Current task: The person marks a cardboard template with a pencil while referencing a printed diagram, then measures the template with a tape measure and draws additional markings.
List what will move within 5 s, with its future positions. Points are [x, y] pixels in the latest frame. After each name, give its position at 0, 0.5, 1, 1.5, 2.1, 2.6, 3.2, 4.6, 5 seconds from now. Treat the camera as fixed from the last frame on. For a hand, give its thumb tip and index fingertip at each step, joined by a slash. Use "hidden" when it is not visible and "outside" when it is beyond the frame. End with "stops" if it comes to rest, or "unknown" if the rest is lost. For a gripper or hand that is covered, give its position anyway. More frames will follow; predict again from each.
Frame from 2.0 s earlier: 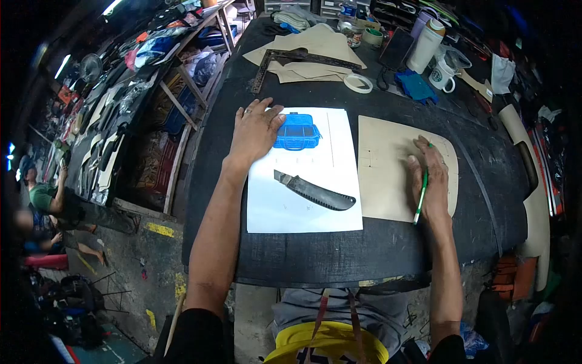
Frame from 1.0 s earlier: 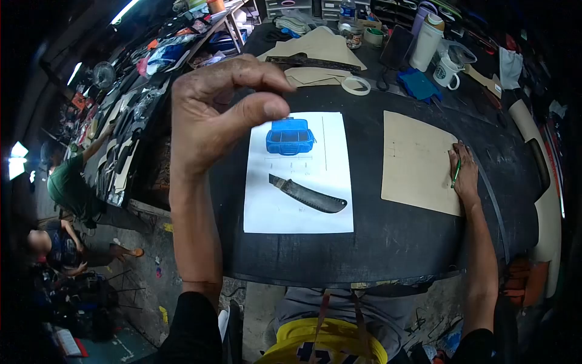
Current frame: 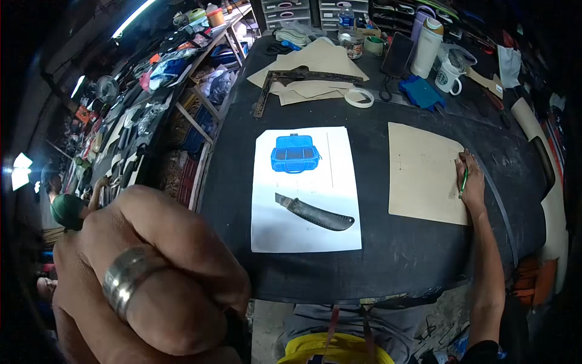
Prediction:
left hand: outside/[59, 237] outside/[319, 359] [153, 174]/[124, 161] [97, 183]/[84, 195] [110, 179]/[100, 185] [153, 165]/[117, 170] [86, 240]/[67, 236] [155, 333]/[110, 327] [188, 343]/[123, 343]

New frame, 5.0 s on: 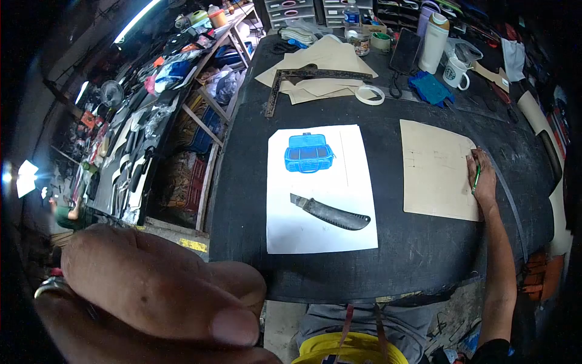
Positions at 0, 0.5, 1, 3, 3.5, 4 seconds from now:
left hand: [224, 362]/[149, 363] [345, 344]/outside [280, 361]/outside [187, 148]/[213, 217] [167, 165]/[190, 213] [169, 192]/[195, 240]

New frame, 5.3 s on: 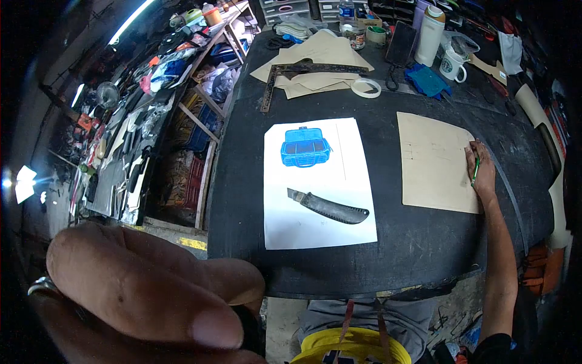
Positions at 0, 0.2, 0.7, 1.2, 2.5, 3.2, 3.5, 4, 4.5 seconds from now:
left hand: [191, 209]/[200, 224] [214, 213]/[221, 223] [234, 239]/[233, 240] [197, 301]/[196, 295] [179, 292]/[186, 286] [184, 267]/[187, 267] [181, 284]/[184, 287] [201, 290]/[180, 275] [227, 292]/[169, 271]

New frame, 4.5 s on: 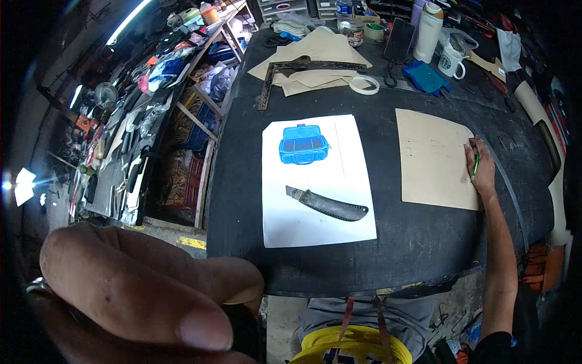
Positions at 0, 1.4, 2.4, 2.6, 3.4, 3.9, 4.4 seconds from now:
tan cardboard template: [437, 159] [437, 159] [440, 165] [439, 166] [438, 166] [432, 175] [435, 176]
green pencil: [476, 165] [476, 165] [478, 172] [477, 172] [477, 172] [486, 180] [486, 188]
left hand: [223, 291]/[165, 270] [126, 241]/[86, 230] [116, 238]/[93, 241] [115, 234]/[93, 239] [125, 192]/[95, 205] [433, 174]/[430, 117] [430, 213]/[428, 177]
right hand: [469, 145]/[473, 141] [469, 146]/[473, 139] [471, 150]/[475, 147] [471, 150]/[475, 147] [472, 153]/[475, 146] [474, 160]/[476, 154] [475, 166]/[483, 156]

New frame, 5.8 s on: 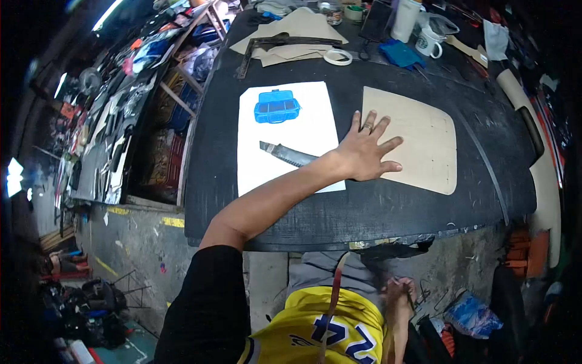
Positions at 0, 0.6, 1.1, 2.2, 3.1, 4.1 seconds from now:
green pencil: hidden hidden [467, 227] [453, 197] [447, 211] [446, 228]
pink tape measure: [388, 305] [424, 323] [429, 270] [431, 163] [436, 226] [407, 262]
left hand: [401, 166]/[399, 136] [401, 165]/[398, 137] [400, 165]/[399, 137] [421, 269]/[439, 238] [415, 341]/[408, 319] [424, 217]/[430, 203]
right hand: [397, 281]/[398, 281] [437, 297]/[437, 301] [474, 196]/[477, 185] [434, 183]/[439, 170] stops

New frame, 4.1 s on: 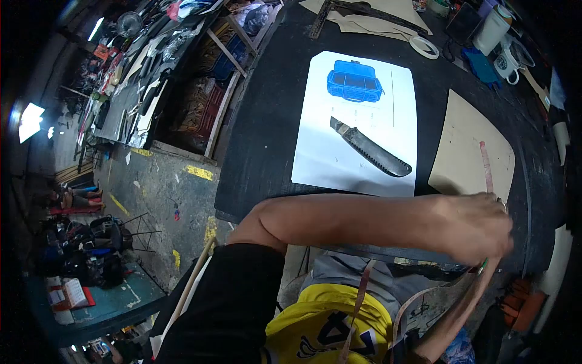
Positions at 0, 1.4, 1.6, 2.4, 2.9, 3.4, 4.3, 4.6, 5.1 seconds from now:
green pencil: [482, 267] [491, 250] [491, 251] [494, 251] [492, 247] [492, 255] [492, 251] [493, 253] [494, 256]
pink tape measure: [436, 288] [441, 285] [442, 284] [448, 283] [453, 278] [452, 272] [450, 272] stops
left hand: [482, 262]/[490, 248] [470, 215]/[473, 190] [471, 210]/[476, 183] stops
right hand: [487, 218]/[495, 204] [487, 217]/[496, 206] [487, 218]/[496, 206] [492, 221]/[500, 213] [495, 218]/[497, 215] [503, 225]/[506, 216] [501, 234]/[507, 218] [502, 235]/[506, 218] [505, 235]/[508, 223]

